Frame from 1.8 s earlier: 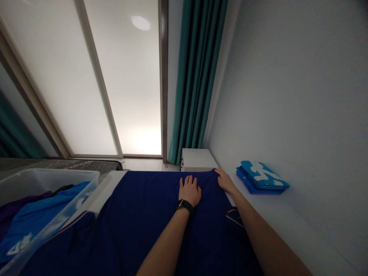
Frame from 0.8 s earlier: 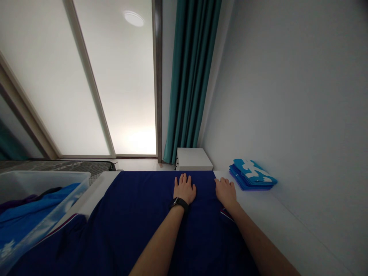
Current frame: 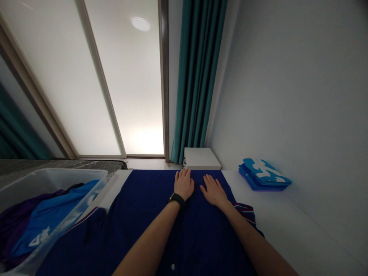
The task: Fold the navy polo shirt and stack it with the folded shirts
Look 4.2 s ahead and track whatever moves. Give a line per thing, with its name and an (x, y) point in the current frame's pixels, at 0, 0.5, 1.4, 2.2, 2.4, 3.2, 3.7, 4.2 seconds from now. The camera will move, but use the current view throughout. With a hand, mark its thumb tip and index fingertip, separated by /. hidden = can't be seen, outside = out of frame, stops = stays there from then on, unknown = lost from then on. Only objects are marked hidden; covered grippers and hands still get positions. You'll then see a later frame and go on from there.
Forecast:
navy polo shirt: (174, 232) (174, 232) (174, 232) (175, 235) (173, 236) (173, 217) (173, 210) (172, 212)
left hand: (191, 179)/(191, 170) (158, 184)/(158, 176) (153, 187)/(152, 178) (149, 186)/(148, 179) (160, 205)/(160, 191) (165, 195)/(166, 183) (165, 188)/(167, 178) (167, 203)/(167, 192)
right hand: (202, 186)/(205, 177) (202, 182)/(205, 174) (206, 189)/(209, 179) (203, 187)/(204, 179) (191, 205)/(193, 191) (184, 196)/(187, 184) (184, 190)/(187, 179) (182, 222)/(183, 203)

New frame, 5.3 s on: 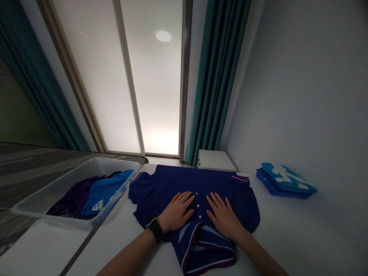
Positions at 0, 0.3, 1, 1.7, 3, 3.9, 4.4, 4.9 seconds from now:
left hand: (193, 211)/(196, 197) (197, 224)/(202, 212) (172, 263)/(195, 242) (200, 261)/(197, 243) (197, 224)/(186, 225) (197, 220)/(189, 224) (196, 223)/(189, 225) (200, 235)/(194, 232)
right hand: (206, 211)/(207, 197) (205, 222)/(201, 209) (224, 268)/(202, 243) (208, 238)/(203, 238) (196, 243)/(201, 245) (210, 233)/(202, 235) (207, 225)/(202, 226) (203, 238)/(204, 237)

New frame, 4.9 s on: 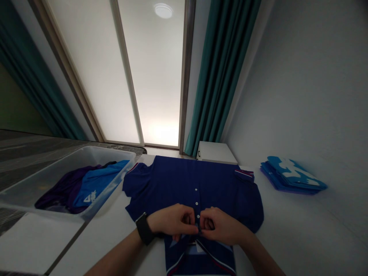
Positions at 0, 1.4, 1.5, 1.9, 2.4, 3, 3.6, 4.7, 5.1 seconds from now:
left hand: (200, 234)/(193, 229) (193, 271)/(194, 237) (187, 271)/(196, 239) (190, 254)/(194, 241) (186, 257)/(195, 241) (168, 268)/(186, 251) outside/(175, 261) outside/(182, 254) outside/(175, 268)
right hand: (202, 235)/(204, 234) (208, 235)/(199, 244) (207, 234)/(198, 243) (211, 248)/(194, 249) (207, 239)/(193, 240) (194, 231)/(185, 211) (187, 232)/(184, 211) (178, 247)/(185, 210) (178, 247)/(184, 212)

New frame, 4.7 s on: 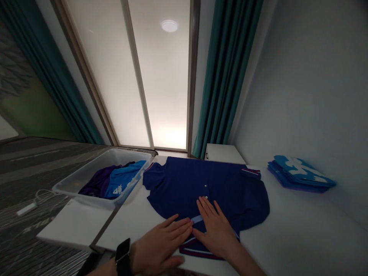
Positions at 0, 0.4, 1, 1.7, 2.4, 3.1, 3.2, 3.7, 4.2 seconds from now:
left hand: (183, 263)/(197, 230) (176, 258)/(191, 240) (219, 231)/(227, 215) (174, 236)/(195, 219) (189, 194)/(185, 189) (185, 207)/(183, 197) (186, 206)/(184, 191) (179, 227)/(184, 214) (183, 210)/(182, 197)
right hand: (193, 229)/(197, 201) (192, 229)/(196, 202) (242, 227)/(234, 226) (242, 243)/(227, 231) (226, 198)/(225, 192) (230, 215)/(227, 208) (230, 211)/(227, 202) (236, 235)/(230, 225) (230, 215)/(228, 209)

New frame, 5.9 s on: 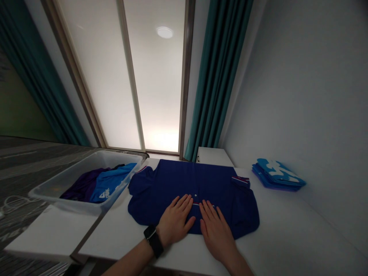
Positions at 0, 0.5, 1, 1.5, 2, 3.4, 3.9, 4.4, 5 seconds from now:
left hand: (194, 218)/(195, 200) (197, 212)/(198, 197) (235, 202)/(236, 195) (241, 201)/(240, 192) (241, 201)/(240, 193) (262, 244)/(260, 246) (233, 221)/(234, 207) (239, 235)/(239, 233) (233, 225)/(237, 226)
right hand: (201, 220)/(198, 205) (207, 217)/(204, 204) (244, 213)/(238, 203) (250, 196)/(244, 188) (262, 189)/(257, 180) (280, 212)/(273, 207) (246, 202)/(244, 191) (250, 211)/(245, 214) (244, 230)/(243, 235)

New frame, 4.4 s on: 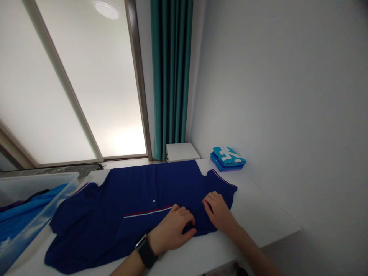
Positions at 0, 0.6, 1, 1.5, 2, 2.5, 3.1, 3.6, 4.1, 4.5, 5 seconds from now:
left hand: (195, 232)/(195, 229) (189, 223)/(193, 223) (192, 229)/(194, 224) (189, 227)/(194, 219) (183, 217)/(190, 203) (183, 224)/(184, 221) (184, 224)/(189, 213) (177, 267)/(191, 231) outside/(191, 237) (190, 233)/(199, 214) (203, 219)/(206, 204)
right hand: (206, 201)/(203, 205) (201, 223)/(200, 229) (200, 218)/(201, 226) (204, 219)/(201, 221) (210, 213)/(199, 206) (195, 215)/(189, 204) (195, 218)/(191, 216) (202, 218)/(196, 205) (203, 222)/(197, 206) (210, 207)/(203, 196) (213, 202)/(209, 191)

